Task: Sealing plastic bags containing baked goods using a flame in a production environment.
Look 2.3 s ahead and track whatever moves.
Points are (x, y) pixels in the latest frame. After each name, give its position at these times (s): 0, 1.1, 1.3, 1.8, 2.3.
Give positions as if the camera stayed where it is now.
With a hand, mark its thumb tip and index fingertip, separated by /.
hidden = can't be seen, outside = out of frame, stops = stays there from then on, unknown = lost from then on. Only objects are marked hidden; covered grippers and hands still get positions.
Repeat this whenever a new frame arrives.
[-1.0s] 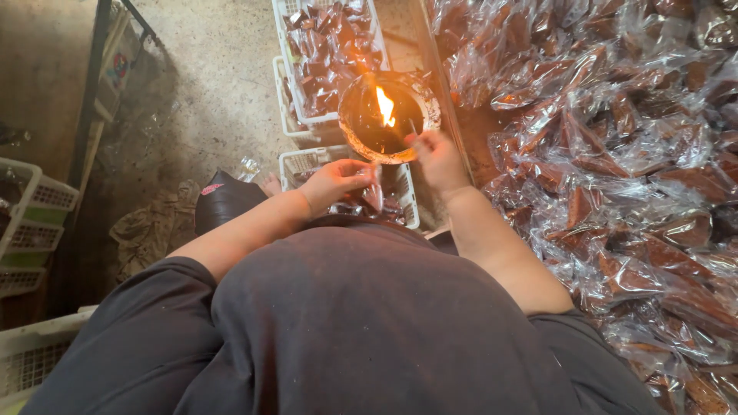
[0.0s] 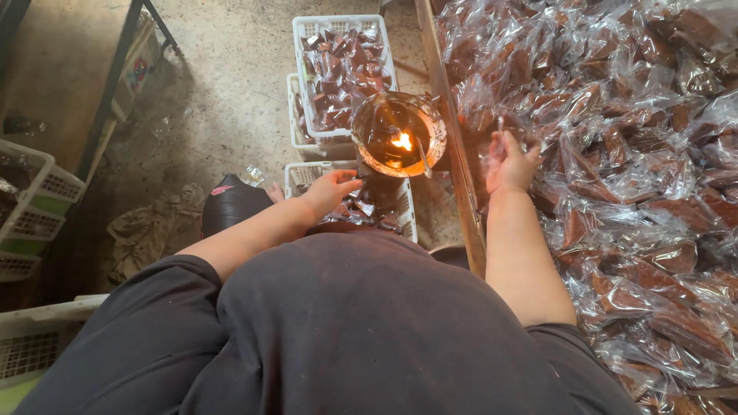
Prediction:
clear plastic bag of brown cake: (498, 150) (379, 183) (383, 184) (387, 170) (398, 178)
left hand: (362, 183)/(355, 172) (367, 171)/(362, 170) (370, 179)/(366, 163) (394, 184)/(391, 187) (399, 192)/(397, 197)
right hand: (504, 131)/(524, 136) (396, 175)/(399, 174) (395, 168)/(393, 175) (465, 141)/(463, 147) (400, 172)/(395, 178)

